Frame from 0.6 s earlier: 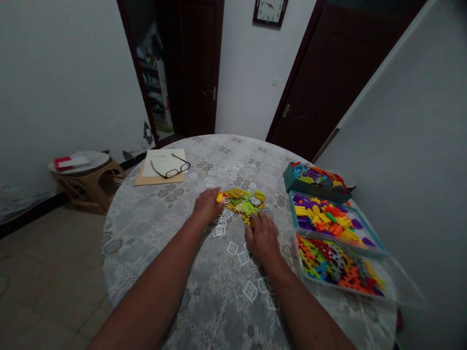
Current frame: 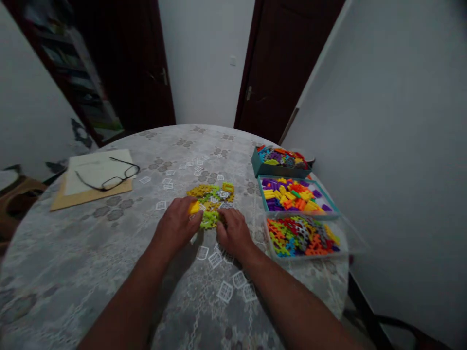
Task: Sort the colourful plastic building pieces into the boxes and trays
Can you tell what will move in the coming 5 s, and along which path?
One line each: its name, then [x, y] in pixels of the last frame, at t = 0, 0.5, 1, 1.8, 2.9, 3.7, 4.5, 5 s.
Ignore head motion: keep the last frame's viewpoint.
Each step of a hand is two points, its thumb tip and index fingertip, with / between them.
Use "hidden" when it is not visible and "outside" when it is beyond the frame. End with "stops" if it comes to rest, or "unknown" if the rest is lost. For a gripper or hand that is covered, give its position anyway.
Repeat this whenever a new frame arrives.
yellow ribbed tube block: [195, 207] [202, 223] [227, 238] [283, 187] hidden hidden hidden hidden
orange-red flat piece: [185, 203] [185, 203] [185, 203] [185, 203] [185, 203] [193, 209] [198, 206] [210, 213]
grey gear piece: [234, 206] [234, 206] [234, 206] [234, 206] [224, 215] stops
left hand: [202, 211]/[201, 202] [215, 218]/[216, 216] [218, 236]/[227, 217] [188, 207]/[188, 199] [196, 216]/[194, 204] [191, 213]/[196, 202] [193, 209]/[194, 208] [216, 220]/[216, 215]
right hand: [220, 223]/[217, 214] [211, 239]/[205, 217] [228, 249]/[224, 230] [283, 189]/[283, 184] [231, 218]/[225, 207] [229, 216]/[229, 224] [224, 219]/[222, 221] [221, 218]/[221, 224]

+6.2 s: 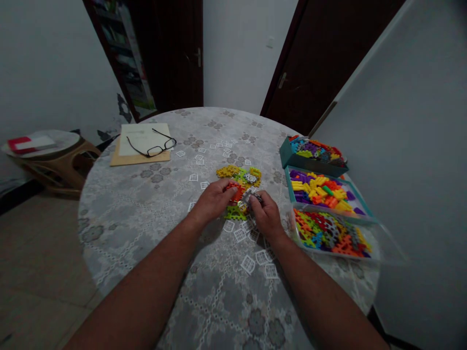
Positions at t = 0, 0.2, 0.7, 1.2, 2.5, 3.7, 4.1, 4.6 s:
orange-red flat piece: [235, 192] [235, 192] [214, 176] [208, 178] [212, 183] [225, 183] [214, 178] [213, 178]
grey gear piece: [250, 196] [249, 197] [225, 180] [217, 174] [216, 174] hidden hidden hidden
lime green flat piece: [234, 211] [234, 211] [234, 211] [234, 211] [234, 211] [238, 196] [228, 184] [227, 184]
left hand: [237, 189]/[240, 191] [240, 190]/[239, 194] [226, 180]/[223, 176] [216, 176]/[212, 172] [216, 177]/[211, 170] [237, 191]/[235, 177] [226, 185]/[220, 167] [225, 186]/[220, 168]
right hand: [252, 197]/[252, 203] [252, 196]/[251, 204] [235, 213]/[237, 203] [243, 212]/[243, 212] [280, 213]/[277, 211] [244, 197]/[242, 192] [234, 211]/[237, 199] [240, 211]/[234, 210]

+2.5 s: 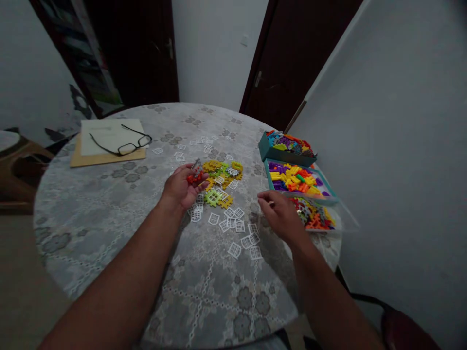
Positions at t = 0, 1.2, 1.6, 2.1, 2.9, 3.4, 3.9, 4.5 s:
orange-red flat piece: [194, 178] [207, 177] [195, 173] [194, 173] [198, 174] hidden hidden hidden
lime green flat piece: [214, 196] [219, 186] [209, 177] [209, 177] [212, 179] [221, 181] [227, 184] [287, 143]
mustard flat connector piece: [226, 201] [226, 201] [217, 200] [219, 201] [216, 215] [222, 192] [226, 194] [287, 147]
left hand: [198, 171]/[192, 165] [219, 184]/[216, 171] [208, 179]/[201, 162] [207, 180]/[201, 163] [212, 182]/[205, 164] [222, 183]/[223, 176] [230, 193]/[231, 177] [213, 169]/[208, 168]
right hand: [260, 200]/[257, 199] [227, 189]/[225, 185] [218, 204]/[220, 193] [224, 203]/[218, 203] [219, 211]/[222, 209] [228, 188]/[230, 190] [225, 191]/[226, 184] [289, 146]/[289, 144]

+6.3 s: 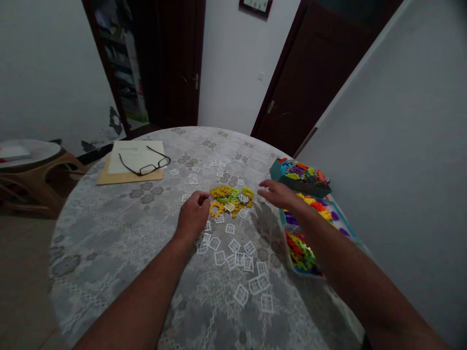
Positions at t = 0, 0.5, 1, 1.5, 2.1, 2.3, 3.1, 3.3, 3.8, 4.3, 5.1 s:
bunch of mustard gear pieces: [241, 201] [228, 210] [237, 219] [240, 221] [237, 215] [234, 213] [237, 215] [238, 218] [243, 215] [242, 217] [235, 217]
left hand: [208, 201]/[210, 197] [222, 221]/[223, 211] [228, 227]/[234, 213] [235, 233]/[242, 211] [238, 225]/[242, 203] [238, 223]/[237, 201] [234, 225]/[239, 201] [233, 228]/[242, 204] [229, 222]/[232, 198] [232, 215]/[233, 206] [245, 226]/[243, 218]
right hand: [260, 189]/[260, 185] [237, 199]/[241, 197] [243, 216]/[244, 208] [242, 220]/[243, 211] [247, 212]/[244, 205] [244, 214]/[247, 206] [247, 214]/[245, 209] [244, 216]/[244, 211] [255, 213]/[253, 206] [253, 215]/[250, 207] [242, 220]/[238, 209]

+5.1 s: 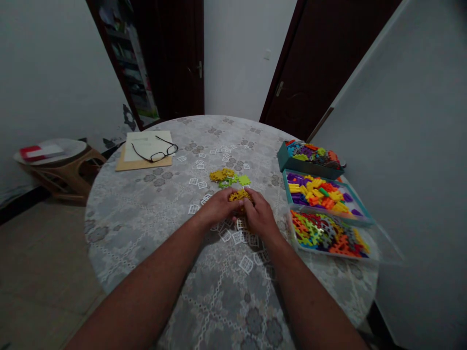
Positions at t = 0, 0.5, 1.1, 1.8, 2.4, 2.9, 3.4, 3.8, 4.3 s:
bunch of mustard gear pieces: [238, 196] [222, 184] [226, 189] [239, 194] [245, 192] [265, 191] [293, 159] [305, 144] [301, 145]
grey and white wheel gear: hidden [252, 218] [257, 199] [250, 197] hidden hidden hidden hidden hidden
left hand: [247, 203]/[246, 197] [224, 188]/[220, 179] [229, 190]/[225, 183] [238, 198]/[239, 190] [244, 194]/[247, 187] [240, 185]/[240, 184] [232, 185]/[232, 186] [233, 188]/[233, 188] [234, 189]/[234, 189]
right hand: [245, 199]/[241, 189] [252, 230]/[247, 210] [259, 200]/[257, 196] [246, 194]/[245, 199] [241, 199]/[248, 182] [262, 188]/[264, 173] unknown

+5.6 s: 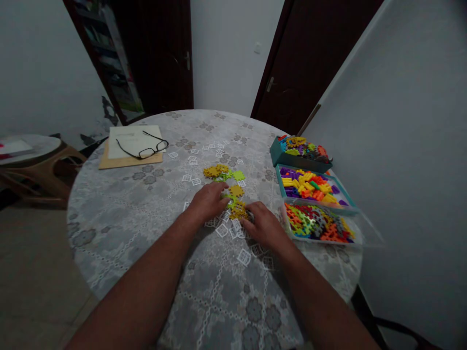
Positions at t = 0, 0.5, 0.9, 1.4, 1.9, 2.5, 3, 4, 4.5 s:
mustard lattice piece: [241, 215] [244, 213] [288, 203] [291, 207] hidden hidden hidden hidden hidden
mustard gear piece: [238, 207] [238, 207] [238, 207] [238, 207] [237, 209] [241, 203] [234, 199] [220, 187] [226, 193]
left hand: [228, 199]/[231, 191] [227, 199]/[231, 197] [226, 190]/[224, 192] [224, 189]/[223, 191] [223, 192]/[225, 186] [239, 196]/[242, 196] [236, 196]/[237, 193] [220, 186]/[220, 177] [230, 192]/[229, 185]
right hand: [242, 220]/[242, 211] [249, 213]/[245, 217] [296, 200]/[289, 192] [294, 197]/[286, 190] [236, 216]/[236, 202] [240, 211]/[244, 192] [241, 211]/[240, 196] [239, 194]/[242, 185] [232, 202]/[231, 185]

